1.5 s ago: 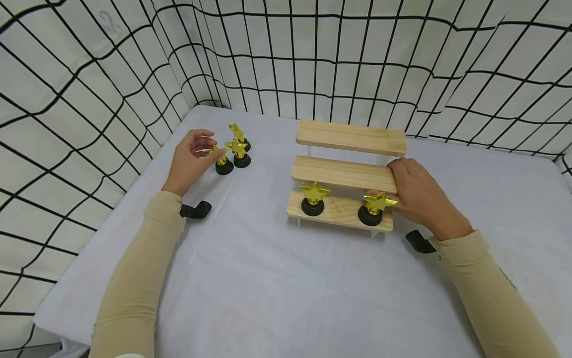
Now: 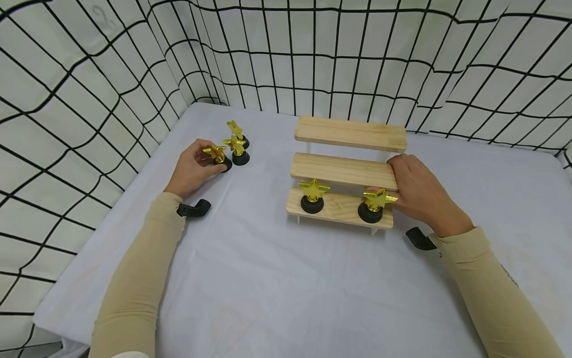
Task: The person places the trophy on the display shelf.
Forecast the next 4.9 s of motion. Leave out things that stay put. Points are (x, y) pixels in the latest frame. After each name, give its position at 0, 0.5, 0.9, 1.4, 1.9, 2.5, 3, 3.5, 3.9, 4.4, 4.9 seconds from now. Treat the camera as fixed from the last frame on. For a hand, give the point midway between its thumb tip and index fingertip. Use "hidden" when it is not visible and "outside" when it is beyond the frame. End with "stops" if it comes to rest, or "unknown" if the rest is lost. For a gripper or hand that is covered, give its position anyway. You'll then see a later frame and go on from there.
gold star trophy with black base: (220, 158) (220, 158) (214, 155) (204, 147) (218, 132) (250, 130) (286, 130) (320, 140) (344, 148) (361, 155) (372, 159)
left hand: (211, 159) (211, 158) (207, 156) (198, 146) (212, 135) (242, 130) (279, 132) (314, 142) (338, 151) (356, 159) (367, 159)

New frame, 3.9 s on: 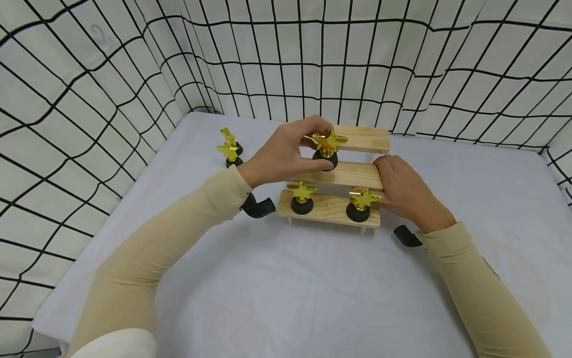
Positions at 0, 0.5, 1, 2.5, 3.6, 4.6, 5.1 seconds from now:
gold star trophy with black base: (327, 150) (344, 157) (355, 160) (362, 165) stops
left hand: (322, 153) (340, 160) (350, 160) (357, 170) (330, 149) (225, 124) (211, 134)

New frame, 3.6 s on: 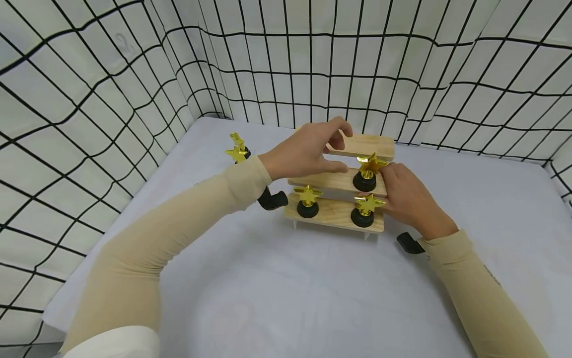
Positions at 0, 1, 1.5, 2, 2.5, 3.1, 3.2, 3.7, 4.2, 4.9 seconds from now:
left hand: (338, 154) (237, 128) (223, 137) (229, 150) (232, 157) (232, 162) (232, 162) (232, 163) (233, 161) (237, 155)

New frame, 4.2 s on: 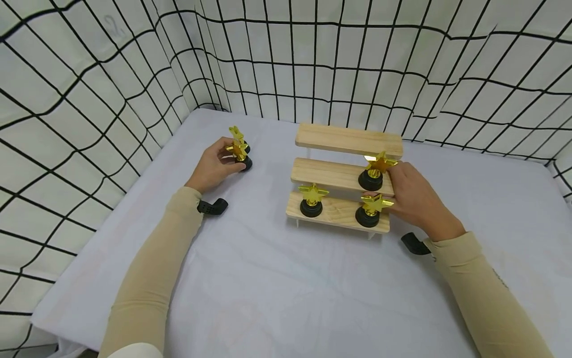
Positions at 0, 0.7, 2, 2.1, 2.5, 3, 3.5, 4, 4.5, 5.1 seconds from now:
gold star trophy with black base: (241, 155) (245, 149) (277, 149) (281, 150) (297, 158) (311, 163) (319, 164) stops
left hand: (232, 157) (237, 150) (268, 151) (273, 152) (288, 160) (303, 165) (311, 164) (312, 162) (295, 155) (240, 122)

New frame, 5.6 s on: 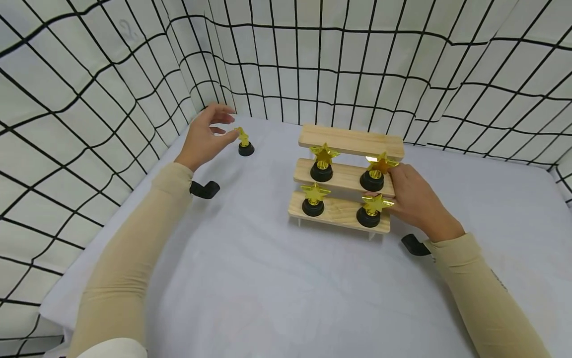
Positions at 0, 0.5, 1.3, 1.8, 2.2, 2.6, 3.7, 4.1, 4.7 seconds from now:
gold star trophy with black base: (244, 142) (244, 142) (251, 136) (252, 136) (251, 138) (252, 137) (255, 131) (261, 128) (282, 116)
left hand: (226, 122) (233, 133) (237, 139) (239, 143) (238, 144) (239, 144) (238, 134) (244, 128) (258, 118)

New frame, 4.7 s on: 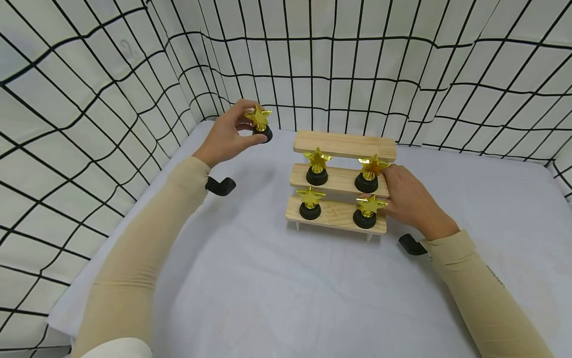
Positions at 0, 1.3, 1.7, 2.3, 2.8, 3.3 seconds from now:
gold star trophy with black base: (260, 124) (309, 111) (328, 118) (341, 127) (344, 129) (346, 130)
left hand: (253, 126) (304, 112) (323, 119) (335, 127) (338, 129) (334, 127)

